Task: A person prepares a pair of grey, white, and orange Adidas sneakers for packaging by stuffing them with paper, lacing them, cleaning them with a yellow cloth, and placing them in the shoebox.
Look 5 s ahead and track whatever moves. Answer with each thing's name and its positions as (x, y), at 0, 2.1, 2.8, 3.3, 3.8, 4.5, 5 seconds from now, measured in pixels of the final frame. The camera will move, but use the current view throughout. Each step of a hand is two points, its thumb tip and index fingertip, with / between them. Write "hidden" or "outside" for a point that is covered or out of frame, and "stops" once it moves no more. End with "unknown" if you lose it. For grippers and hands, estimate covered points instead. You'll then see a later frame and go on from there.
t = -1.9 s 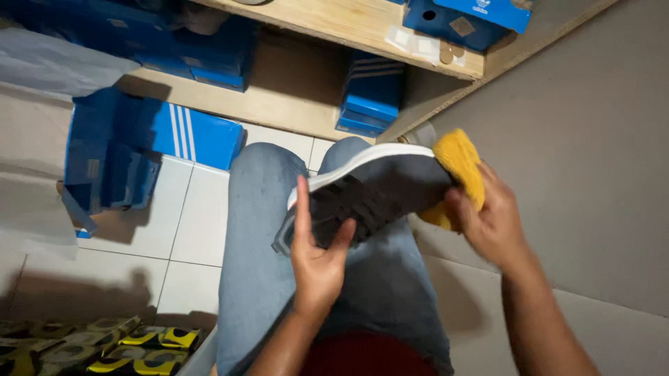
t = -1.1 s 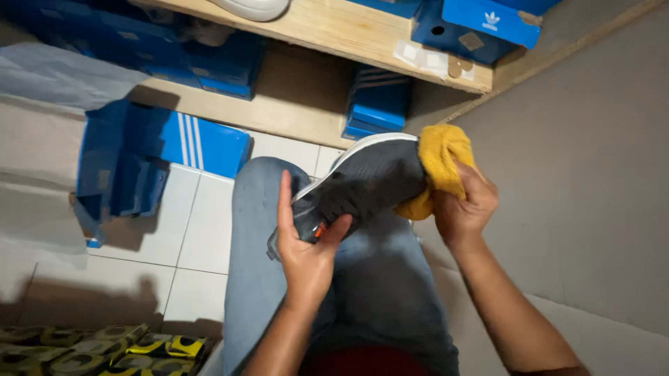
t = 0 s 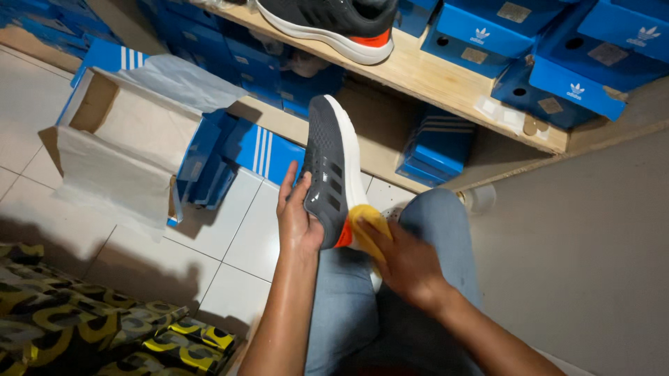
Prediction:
grey, white and orange sneaker: (332, 175) (481, 269) (475, 266) (477, 265) (477, 257) (483, 261) (483, 254)
yellow cloth: (368, 230) (528, 267) (505, 221) (479, 257) (458, 288) (486, 259) (455, 284)
left hand: (309, 182)/(295, 171) (439, 287)/(434, 253) (465, 302)/(460, 250) (461, 300)/(457, 253) (447, 296)/(454, 249) (469, 299)/(465, 248) (458, 278)/(461, 245)
right hand: (371, 264)/(361, 233) (516, 252)/(514, 246) (495, 239)/(502, 225) (476, 289)/(474, 265) (457, 317)/(458, 286) (478, 292)/(485, 276) (460, 316)/(456, 286)

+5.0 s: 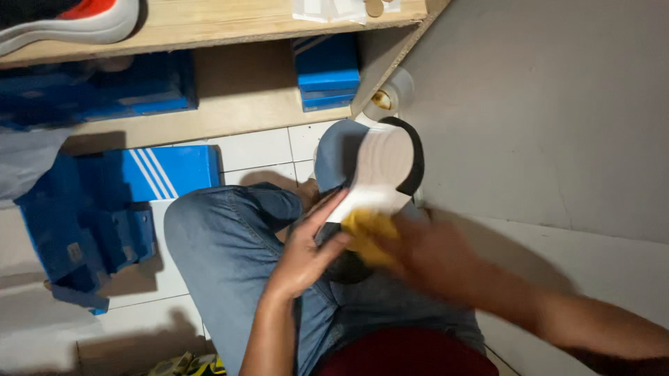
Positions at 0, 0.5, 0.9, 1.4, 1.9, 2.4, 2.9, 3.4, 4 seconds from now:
grey, white and orange sneaker: (374, 198) (374, 197) (374, 201) (381, 202) (377, 201) (370, 193) (346, 184) (333, 187) (370, 199)
yellow cloth: (370, 234) (373, 249) (403, 134) (398, 130) (381, 161) (372, 232) (374, 211) (365, 174) (399, 138)
left hand: (356, 244)/(351, 198) (333, 217)/(344, 200) (344, 222)/(348, 202) (355, 227)/(356, 203) (347, 228)/(352, 206) (326, 209)/(343, 205) (306, 205)/(325, 216) (296, 199)/(316, 207) (339, 230)/(344, 211)
right hand: (388, 264)/(372, 235) (388, 277)/(374, 247) (398, 153)/(410, 144) (399, 167)/(410, 153) (400, 200)/(385, 156) (387, 260)/(374, 224) (391, 239)/(386, 214) (378, 207)/(377, 190) (408, 164)/(406, 148)

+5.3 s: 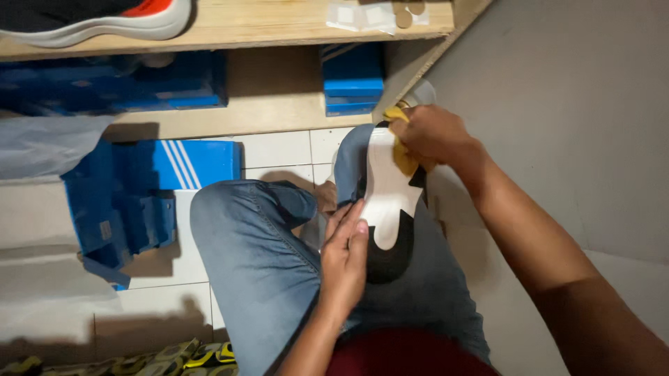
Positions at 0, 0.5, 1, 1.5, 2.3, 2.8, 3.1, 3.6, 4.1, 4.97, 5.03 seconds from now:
grey, white and orange sneaker: (391, 198) (381, 187) (384, 182) (389, 187) (387, 187) (384, 195) (381, 197) (377, 209) (245, 200) (328, 140) (341, 134)
yellow cloth: (403, 146) (368, 230) (351, 232) (347, 227) (376, 262) (430, 171) (414, 175) (426, 125) (229, 2) (265, 3) (265, 3)
left hand: (361, 230)/(363, 207) (312, 184)/(348, 187) (330, 185)/(344, 185) (339, 191)/(357, 191) (344, 191)/(352, 196) (342, 198)/(351, 202) (344, 204)/(354, 204) (348, 231)/(332, 217) (223, 264)/(201, 251) (295, 286)/(308, 258) (308, 289)/(302, 262)
right hand: (395, 131)/(407, 140) (382, 257)/(370, 233) (374, 262)/(358, 244) (377, 258)/(366, 242) (408, 280)/(392, 266) (435, 213)/(439, 183) (418, 213)/(423, 192) (423, 117)/(412, 109) (244, 26)/(220, 8) (385, 111)/(332, 116) (403, 103)/(346, 99)

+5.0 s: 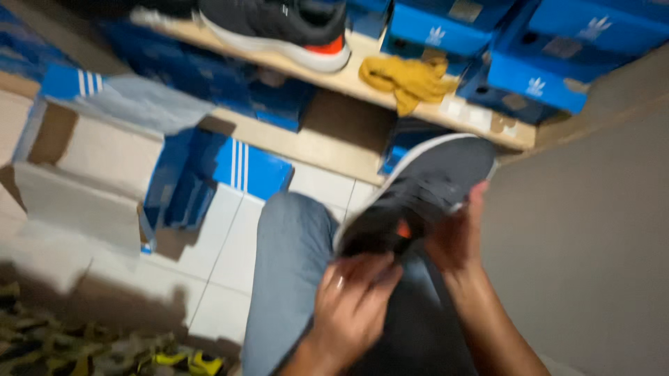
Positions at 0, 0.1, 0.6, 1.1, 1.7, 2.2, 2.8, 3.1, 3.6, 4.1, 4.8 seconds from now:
grey, white and orange sneaker: (418, 196) (431, 196) (423, 189) (456, 223) (294, 59) (285, 42) (287, 52) stops
grey, white and orange sneaker: (274, 31) (274, 31) (274, 31) (267, 37) (269, 235) (275, 227) (295, 178) (384, 211) (452, 297) (449, 301) (445, 297)
left hand: (384, 296)/(400, 277) (396, 302)/(397, 278) (361, 209)/(340, 167) (333, 72)/(316, 55) (317, 280)/(315, 283) (308, 270)/(317, 273) (331, 265)/(329, 268) (382, 301)/(387, 305) outside/(447, 367) (468, 358)/(452, 335) (452, 307)/(452, 275)
right hand: (483, 191)/(436, 179) (500, 190)/(447, 172) (461, 141)/(401, 148) (506, 190)/(450, 186) (238, 38)/(235, 15) (256, 24)/(252, 6) (356, 252)/(372, 166) (391, 287)/(440, 192) (475, 326)/(489, 268) (464, 316)/(470, 284) (475, 314)/(461, 292)

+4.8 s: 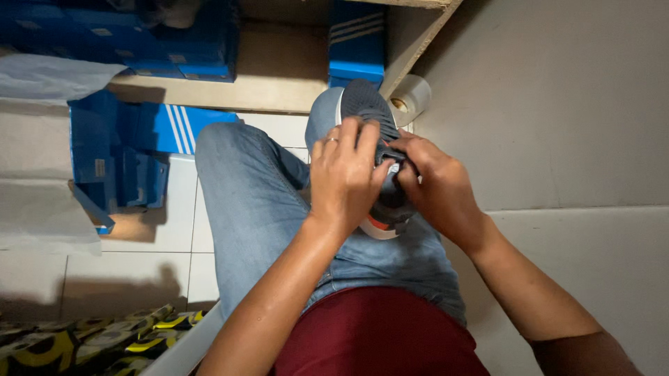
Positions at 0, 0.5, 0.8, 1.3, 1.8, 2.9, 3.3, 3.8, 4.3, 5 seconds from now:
grey, white and orange sneaker: (374, 159) (372, 159) (375, 158) (377, 151) (375, 146) (387, 138) (376, 129) (381, 115) (371, 95) (342, 143)
left hand: (388, 172)/(378, 136) (379, 163)/(375, 153) (382, 136)/(380, 141) (392, 134)/(392, 135) (381, 154)/(387, 118) (393, 115)/(408, 96) (398, 177)/(381, 181) (377, 169)/(368, 179) (343, 137)/(340, 135) (326, 162)/(329, 169)
right hand: (407, 167)/(390, 150) (398, 169)/(394, 149) (398, 168)/(407, 145) (373, 248)/(361, 177) (362, 229)/(359, 179) (402, 159)/(411, 105) (380, 180)/(394, 124) (439, 64)/(413, 68) (460, 106)/(431, 93) (410, 115)/(382, 119)

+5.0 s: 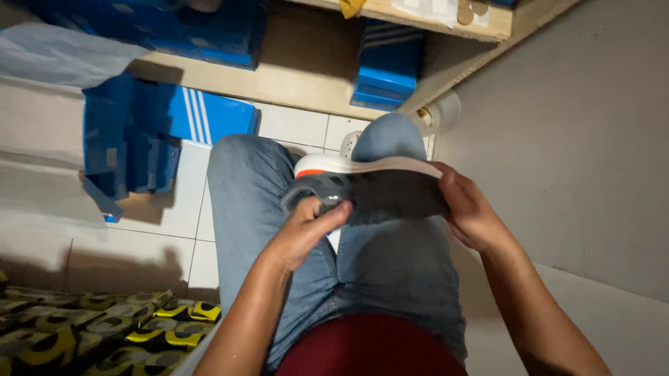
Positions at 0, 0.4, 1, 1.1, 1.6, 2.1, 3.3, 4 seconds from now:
grey, white and orange sneaker: (371, 190) (387, 210) (372, 207) (371, 211) (381, 206) (374, 198) (369, 199) (368, 205)
left hand: (352, 211)/(353, 213) (361, 229)/(379, 226) (380, 228)/(388, 217) (386, 240)/(389, 220) (363, 211)/(380, 212) (345, 189)/(359, 196) (327, 212)/(329, 215) (334, 216)/(306, 190)
right hand: (451, 177)/(416, 166) (458, 180)/(429, 174) (445, 169)/(417, 182) (445, 170)/(417, 183) (436, 155)/(415, 169) (421, 145)/(414, 160) (424, 156)/(415, 165) (422, 168)/(414, 187)

